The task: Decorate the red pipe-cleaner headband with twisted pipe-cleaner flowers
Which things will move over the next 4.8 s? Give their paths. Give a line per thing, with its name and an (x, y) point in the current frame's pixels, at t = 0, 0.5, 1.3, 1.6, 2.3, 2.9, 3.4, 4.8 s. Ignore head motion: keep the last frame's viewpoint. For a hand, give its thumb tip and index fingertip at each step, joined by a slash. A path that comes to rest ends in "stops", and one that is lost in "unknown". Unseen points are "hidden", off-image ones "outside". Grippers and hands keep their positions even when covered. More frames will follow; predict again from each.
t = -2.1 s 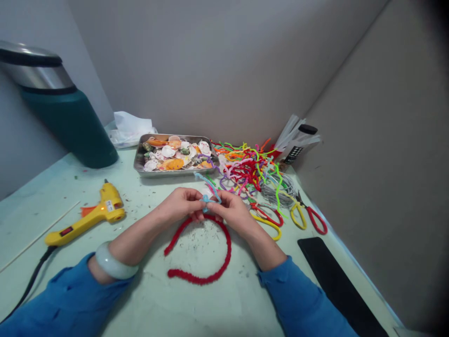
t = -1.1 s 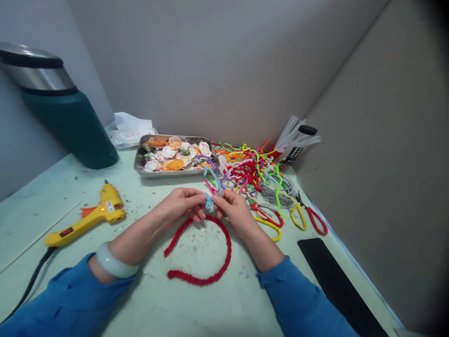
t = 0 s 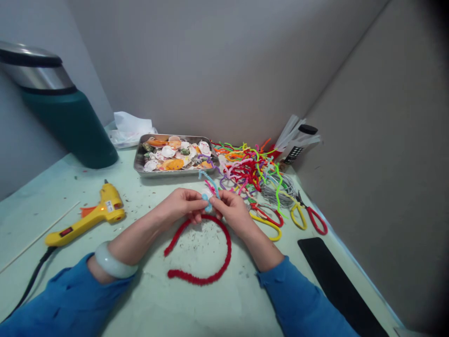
left hand: (211, 205)/(205, 210) (209, 196)/(204, 200) (209, 193)/(205, 200) (210, 199)/(208, 200) (212, 202)/(209, 201) (209, 201)/(205, 201) (212, 203)/(207, 205) (211, 196)/(206, 205)

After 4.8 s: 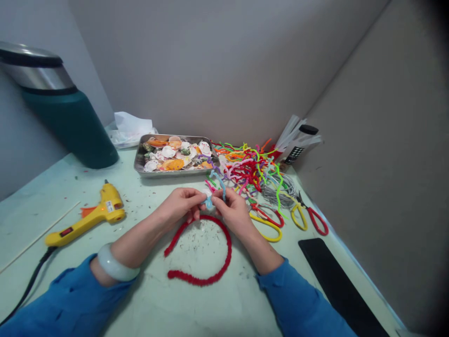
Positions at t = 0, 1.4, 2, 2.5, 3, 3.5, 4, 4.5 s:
light blue pipe-cleaner flower: (210, 200) (209, 197) (208, 196) (208, 198) (209, 202) (211, 203) (210, 209) (210, 215)
left hand: (211, 196)/(206, 205) (208, 195)/(205, 199) (207, 197)/(205, 199) (206, 199)/(205, 203) (208, 203)/(206, 207) (209, 204)/(208, 206) (212, 210)/(211, 212) (215, 211)/(212, 213)
right hand: (213, 198)/(214, 200) (212, 197)/(214, 198) (213, 197)/(216, 195) (213, 201)/(214, 202) (216, 196)/(214, 202) (218, 198)/(216, 201) (215, 207)/(217, 210) (215, 212)/(218, 216)

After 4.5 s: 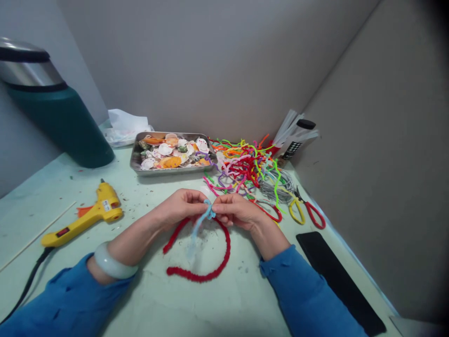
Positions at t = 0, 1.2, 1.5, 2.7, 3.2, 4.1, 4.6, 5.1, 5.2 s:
light blue pipe-cleaner flower: (208, 212) (207, 199) stops
left hand: (212, 207)/(209, 210) (209, 195)/(204, 200) (205, 193)/(206, 201) (209, 198)/(205, 203) (210, 199)/(204, 204) (206, 197)/(202, 201) stops
right hand: (212, 209)/(216, 212) (211, 194)/(212, 191) (212, 193)/(213, 192) (211, 196)/(209, 193) (211, 198)/(208, 199) (208, 205)/(204, 197) (212, 192)/(215, 206) (210, 196)/(205, 196) (210, 198)/(205, 194)

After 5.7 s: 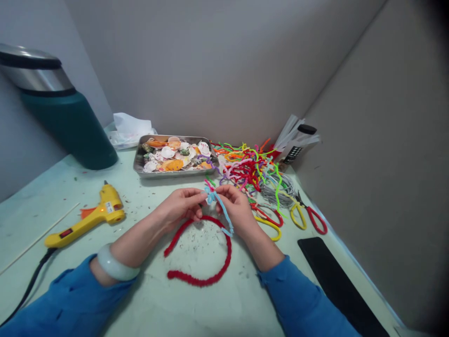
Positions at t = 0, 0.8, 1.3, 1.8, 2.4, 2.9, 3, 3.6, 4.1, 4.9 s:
right hand: (215, 194)/(216, 192) (210, 197)/(212, 199) (208, 199)/(211, 202) (207, 203)/(210, 203) (210, 198)/(213, 201) (210, 198)/(214, 201) (210, 197)/(214, 200) (215, 193)/(212, 197) (210, 201)/(209, 198) (214, 202)/(206, 202)

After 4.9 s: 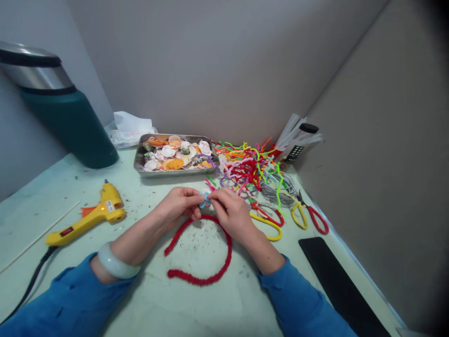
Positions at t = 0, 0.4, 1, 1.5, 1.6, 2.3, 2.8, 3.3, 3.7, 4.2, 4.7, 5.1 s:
light blue pipe-cleaner flower: (205, 200) (205, 202) (205, 201) (208, 199) (206, 201) (207, 200) (194, 184) (189, 179) (190, 178) (197, 185) stops
left hand: (209, 199)/(204, 203) (209, 198)/(205, 202) (208, 199)/(205, 202) (210, 198)/(206, 203) (209, 195)/(206, 204) (211, 201)/(207, 204) (196, 185)/(193, 188) (190, 179)/(189, 181) (192, 178)/(190, 183) (198, 182)/(196, 187) stops
right hand: (214, 201)/(206, 201) (214, 201)/(206, 201) (212, 200)/(208, 201) (213, 199)/(211, 206) (212, 199)/(211, 206) (212, 201)/(211, 207) (222, 190)/(214, 200) (212, 202)/(207, 202) (211, 206)/(202, 203) (211, 206)/(202, 202) (212, 206)/(203, 205) (208, 197)/(207, 195)

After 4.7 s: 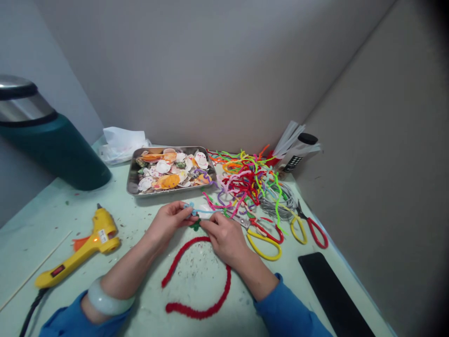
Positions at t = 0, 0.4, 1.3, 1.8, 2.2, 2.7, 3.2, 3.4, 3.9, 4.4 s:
light blue pipe-cleaner flower: (193, 210) (194, 211) (201, 215) (202, 218) (203, 221) (203, 224) (205, 228) (204, 227) (205, 232) (206, 234)
left hand: (197, 209)/(192, 211) (195, 211)/(195, 213) (201, 216)/(202, 218) (204, 216)/(202, 220) (205, 219)/(201, 225) (205, 224)/(201, 232) (207, 230)/(203, 237) (206, 227)/(203, 234) (209, 235)/(204, 243) (210, 236)/(203, 243)
right hand: (209, 229)/(200, 227) (205, 223)/(205, 218) (210, 216)/(206, 217) (209, 218)/(207, 219) (211, 215)/(209, 220) (211, 217)/(208, 222) (209, 222)/(210, 228) (211, 219)/(210, 227) (208, 234)/(212, 236) (208, 234)/(212, 237)

